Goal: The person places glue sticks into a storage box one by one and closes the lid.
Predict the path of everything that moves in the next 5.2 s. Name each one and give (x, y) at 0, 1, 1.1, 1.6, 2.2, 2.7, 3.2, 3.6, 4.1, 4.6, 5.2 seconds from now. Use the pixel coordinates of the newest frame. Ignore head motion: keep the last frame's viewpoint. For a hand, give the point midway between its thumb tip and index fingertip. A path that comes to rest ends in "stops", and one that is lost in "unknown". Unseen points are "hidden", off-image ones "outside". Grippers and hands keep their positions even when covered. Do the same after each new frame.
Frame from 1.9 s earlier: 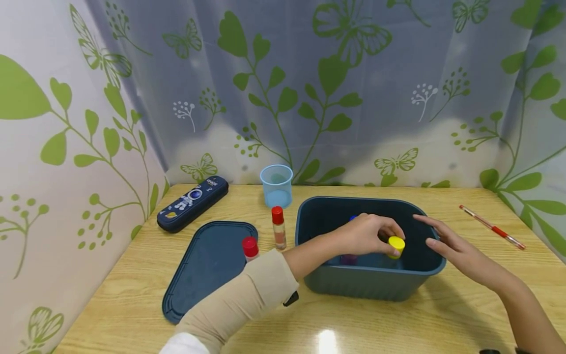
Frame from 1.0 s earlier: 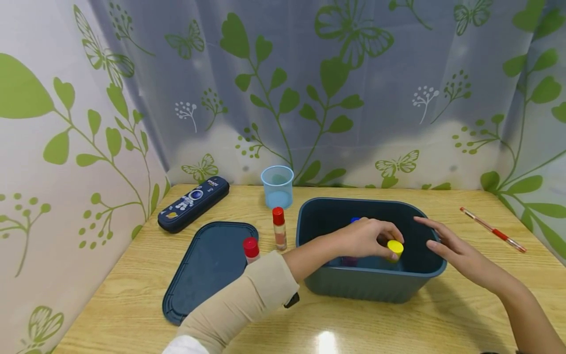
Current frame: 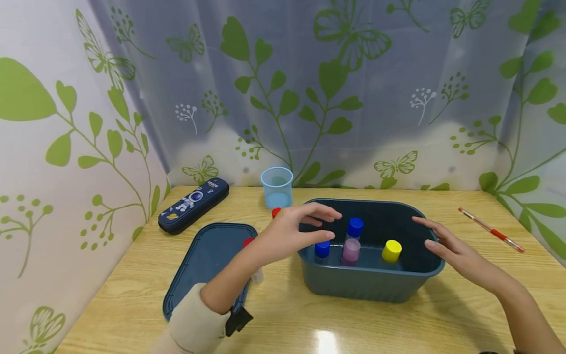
thick red-capped glue stick: (256, 272) (254, 262) (254, 262) (254, 258) (261, 238) (276, 223) (292, 203) (309, 186) (346, 181) (377, 189) (392, 204)
left hand: (334, 223) (257, 241) (257, 242) (257, 237) (263, 215) (278, 199) (295, 178) (312, 160) (350, 156) (380, 164) (396, 181)

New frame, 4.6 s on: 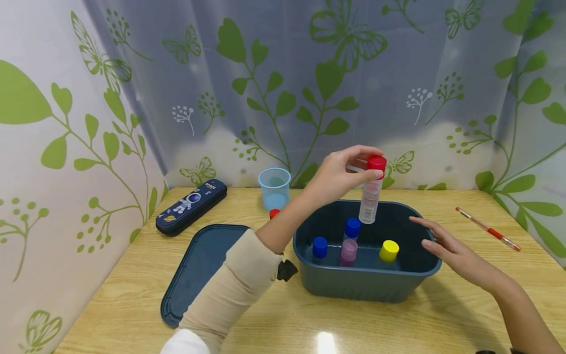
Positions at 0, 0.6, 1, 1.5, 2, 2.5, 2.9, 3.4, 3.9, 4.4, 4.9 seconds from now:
thick red-capped glue stick: (372, 190) (388, 205) (386, 217) (382, 229) (380, 239) (378, 244) stops
left hand: (376, 165) (393, 181) (390, 194) (387, 208) (385, 220) (383, 225) (384, 228) (383, 229) (382, 228) (380, 206) (308, 189)

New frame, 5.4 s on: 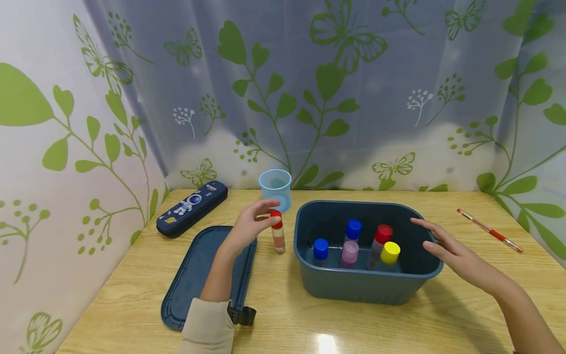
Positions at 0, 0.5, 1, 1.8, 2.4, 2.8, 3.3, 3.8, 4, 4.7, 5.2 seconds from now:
slim red-capped glue stick: (278, 232) (278, 232) (279, 229) (279, 208) (281, 181) (302, 174) (319, 191) (318, 209) (319, 215) (320, 227) (321, 231)
left hand: (281, 208) (280, 214) (281, 210) (281, 185) (284, 157) (304, 150) (320, 165) (319, 186) (320, 192) (324, 207) (324, 215)

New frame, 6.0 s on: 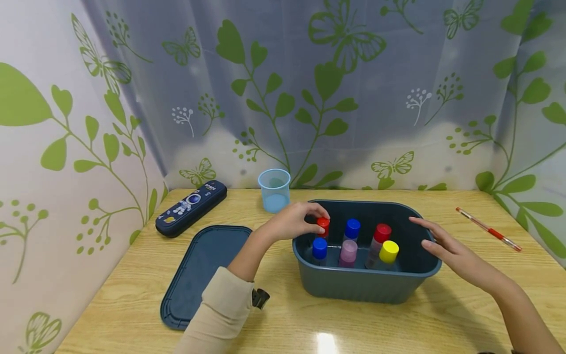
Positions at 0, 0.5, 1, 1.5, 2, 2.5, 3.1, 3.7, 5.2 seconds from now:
left hand: (324, 223) (325, 224) (322, 214) (264, 215) (200, 247) (179, 264) (179, 278) (177, 281) (182, 267)

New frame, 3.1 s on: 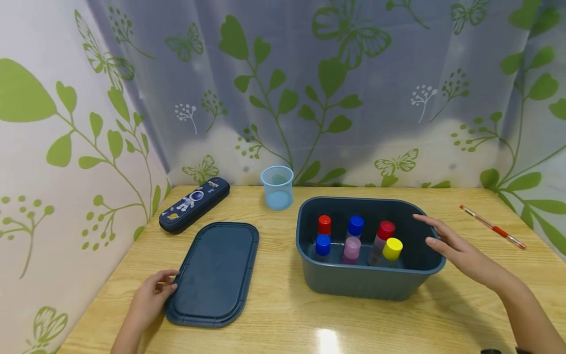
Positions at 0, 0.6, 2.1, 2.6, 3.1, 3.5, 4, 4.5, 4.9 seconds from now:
dark blue storage box lid: (213, 272) (213, 272) (211, 267) (211, 263) (215, 251) (217, 231) (229, 212) (251, 198) (272, 192)
left hand: (183, 274) (181, 277) (186, 263) (183, 257) (185, 244) (181, 227) (189, 205) (207, 189) (227, 182)

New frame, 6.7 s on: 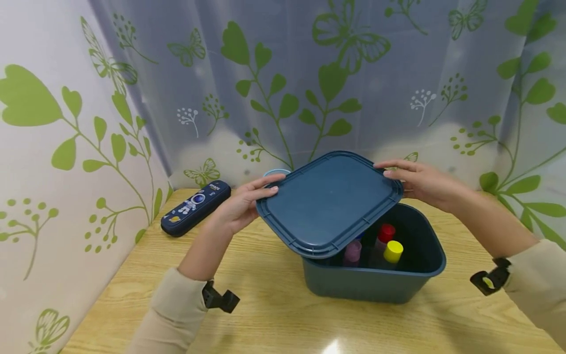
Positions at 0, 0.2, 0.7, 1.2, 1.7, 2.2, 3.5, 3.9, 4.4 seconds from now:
dark blue storage box lid: (330, 202) (335, 201) (348, 195) (363, 191) (366, 197) (366, 195) (380, 183) (379, 196) (376, 207)
left hand: (280, 182) (284, 182) (283, 178) (293, 192) (294, 194) (294, 194) (293, 187) (293, 187) (299, 193)
right hand: (374, 170) (371, 173) (391, 175) (411, 184) (424, 187) (428, 197) (444, 197) (442, 189) (434, 194)

